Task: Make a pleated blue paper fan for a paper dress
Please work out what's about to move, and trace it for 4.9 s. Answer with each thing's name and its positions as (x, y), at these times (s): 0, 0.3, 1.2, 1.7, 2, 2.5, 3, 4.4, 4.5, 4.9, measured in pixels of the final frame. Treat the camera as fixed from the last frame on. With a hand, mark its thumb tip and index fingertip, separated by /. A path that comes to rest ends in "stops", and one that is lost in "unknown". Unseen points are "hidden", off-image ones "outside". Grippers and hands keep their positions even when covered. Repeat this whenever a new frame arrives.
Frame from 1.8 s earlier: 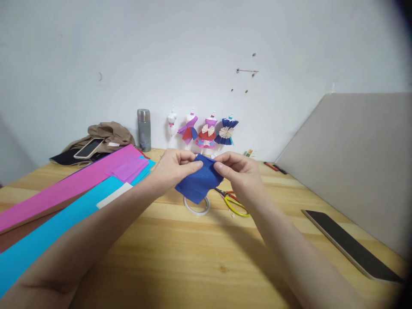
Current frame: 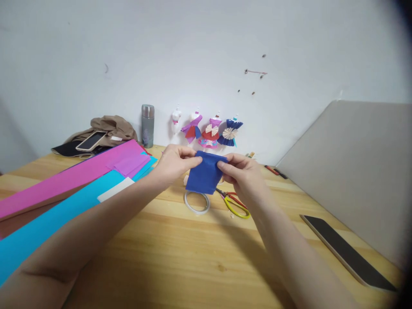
dark blue paper piece: (205, 173) (204, 171) (207, 169) (207, 168) (205, 167) (204, 161) (199, 161) (199, 166) stops
left hand: (203, 161)/(202, 166) (203, 161)/(190, 171) (199, 156)/(200, 158) (198, 155)/(199, 156) (197, 156)/(197, 161) (196, 159)/(196, 161) (193, 159)/(191, 162) (194, 165)/(190, 167) stops
right hand: (215, 163)/(222, 166) (216, 163)/(221, 164) (216, 163)/(223, 164) (214, 162)/(221, 164) (212, 163)/(219, 166) (210, 161)/(214, 165) (205, 164)/(208, 169) (202, 170)/(209, 173) stops

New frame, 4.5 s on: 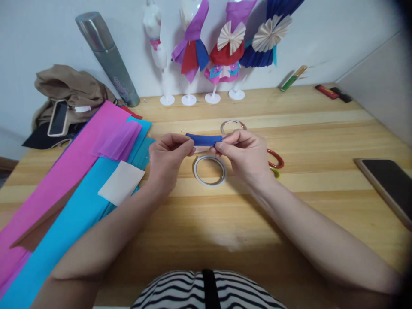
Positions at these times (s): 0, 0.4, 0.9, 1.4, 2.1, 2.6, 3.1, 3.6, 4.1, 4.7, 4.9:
dark blue paper piece: (205, 140) (203, 140) (204, 138) (205, 139) (205, 139) (206, 151) (211, 156) (206, 159) (208, 150) (209, 147) (211, 140)
left hand: (196, 141)/(191, 143) (195, 141)/(190, 144) (196, 141)/(191, 143) (194, 141)/(189, 141) (189, 140)/(196, 138) (194, 144)/(196, 147) (206, 149)/(203, 145) (204, 148)/(200, 144) (202, 146)/(202, 143) (201, 143)/(196, 145) (199, 141)/(195, 143)
right hand: (211, 144)/(223, 147) (210, 143)/(223, 145) (214, 142)/(226, 145) (215, 143)/(229, 143) (216, 142)/(214, 137) (215, 144)/(220, 146) (219, 143)/(227, 145) (215, 148)/(221, 146) (221, 141)/(225, 144) stops

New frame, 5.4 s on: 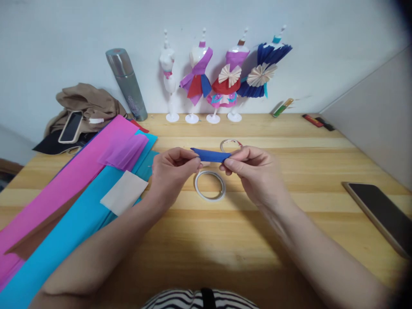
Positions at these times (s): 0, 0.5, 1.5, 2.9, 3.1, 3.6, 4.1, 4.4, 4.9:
left hand: (202, 160)/(198, 160) (200, 162)/(197, 161) (196, 157)/(204, 160) (202, 160)/(201, 159) (199, 160)/(200, 157) (194, 158)/(204, 153) (191, 154)/(197, 152) (206, 166)/(195, 141) (212, 170)/(204, 167)
right hand: (221, 161)/(231, 164) (220, 162)/(233, 162) (222, 159)/(220, 158) (220, 162)/(226, 158) (220, 161)/(222, 156) (220, 159)/(219, 158) (223, 158)/(223, 157) (224, 158)/(224, 158) (219, 165)/(218, 165)

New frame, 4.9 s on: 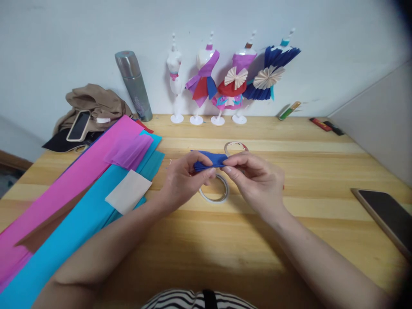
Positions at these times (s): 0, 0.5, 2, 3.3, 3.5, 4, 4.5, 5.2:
left hand: (217, 171)/(209, 168) (211, 165)/(210, 160) (204, 161)/(208, 155) (207, 162)/(205, 160) (205, 163)/(207, 159) (199, 159)/(208, 158) (198, 162)/(200, 162) (205, 161)/(203, 161)
right hand: (224, 166)/(223, 167) (226, 162)/(227, 162) (227, 162)/(225, 157) (225, 162)/(234, 163) (228, 162)/(233, 162) (229, 160)/(223, 160) (227, 160)/(226, 162) (225, 162)/(232, 162)

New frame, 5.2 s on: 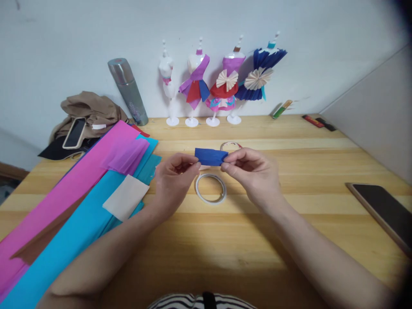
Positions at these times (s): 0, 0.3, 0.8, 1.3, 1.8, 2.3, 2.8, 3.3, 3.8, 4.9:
dark blue paper piece: (210, 157) (210, 157) (207, 158) (207, 159) (208, 160) (209, 160) (211, 160) (210, 160) (209, 163) (199, 181)
left hand: (199, 163)/(198, 163) (197, 163)/(201, 158) (193, 162)/(200, 161) (195, 162)/(200, 162) (199, 163)/(198, 161) (196, 162)/(205, 159) (195, 161)/(204, 159) (194, 163)/(206, 158) (194, 162)/(199, 165) (184, 173)/(191, 175)
right hand: (219, 164)/(226, 163) (220, 163)/(222, 161) (220, 161)/(216, 161) (219, 161)/(219, 162) (219, 162)/(223, 163) (221, 162)/(219, 162) (223, 160)/(217, 158) (223, 161)/(215, 162) (222, 163)/(217, 166) (207, 191)/(210, 196)

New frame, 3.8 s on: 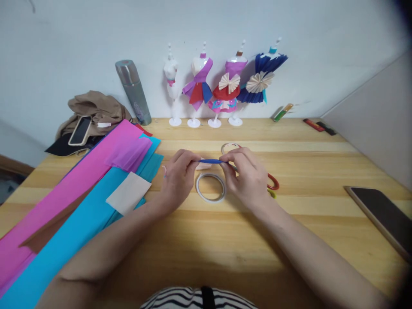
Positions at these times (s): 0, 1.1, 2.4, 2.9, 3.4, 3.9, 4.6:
dark blue paper piece: (210, 161) (200, 178) (205, 189) (205, 192) (201, 187) (201, 186) (206, 187)
left hand: (195, 160)/(200, 163) (186, 170)/(192, 172) (202, 196)/(201, 192) (202, 195)/(203, 192) (200, 204)/(209, 178) (199, 193)/(196, 191) (201, 196)/(199, 199)
right hand: (223, 162)/(218, 164) (208, 187)/(210, 192) (214, 190)/(216, 191) (207, 197)/(213, 195) (199, 188)/(209, 189) (201, 191)/(207, 188) (217, 175)/(221, 174)

